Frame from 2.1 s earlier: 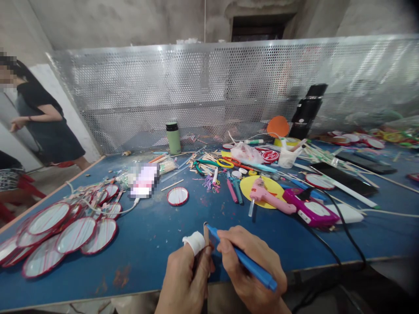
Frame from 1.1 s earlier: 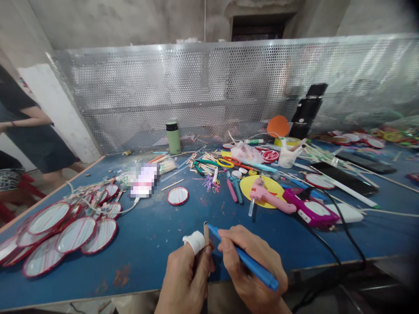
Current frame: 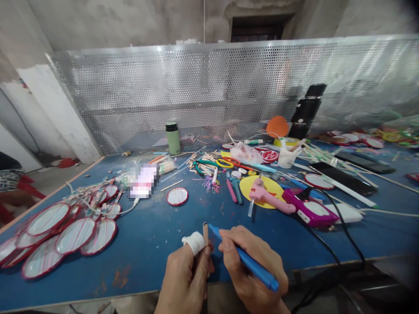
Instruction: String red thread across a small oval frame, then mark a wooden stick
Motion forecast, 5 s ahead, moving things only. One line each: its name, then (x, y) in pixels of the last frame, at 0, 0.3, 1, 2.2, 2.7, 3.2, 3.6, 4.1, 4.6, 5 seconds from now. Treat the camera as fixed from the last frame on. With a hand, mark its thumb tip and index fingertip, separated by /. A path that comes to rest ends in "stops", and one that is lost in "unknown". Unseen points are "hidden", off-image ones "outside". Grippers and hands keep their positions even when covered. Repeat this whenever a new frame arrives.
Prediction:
right hand: (229, 236)/(222, 239) (229, 238)/(222, 239) (227, 241)/(220, 242) (228, 241)/(220, 241) (226, 242)/(219, 242) (228, 238)/(222, 240) (228, 240)/(221, 241) (225, 243)/(216, 245) (225, 242)/(218, 244) (227, 241)/(219, 242)

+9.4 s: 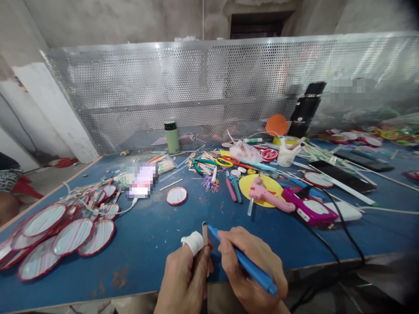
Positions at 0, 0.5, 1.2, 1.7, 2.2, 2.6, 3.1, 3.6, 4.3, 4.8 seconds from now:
left hand: (212, 246)/(212, 268) (213, 248)/(214, 262) (212, 247)/(215, 260) (212, 247)/(216, 258) (212, 246)/(215, 259) (212, 246)/(215, 261) (213, 247)/(214, 263) stops

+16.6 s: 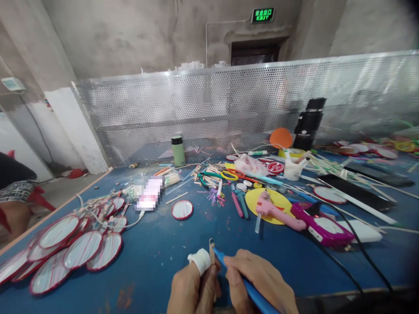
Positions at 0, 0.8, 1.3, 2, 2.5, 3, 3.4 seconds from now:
left hand: (221, 266)/(223, 273) (219, 266)/(222, 279) (218, 266)/(221, 283) stops

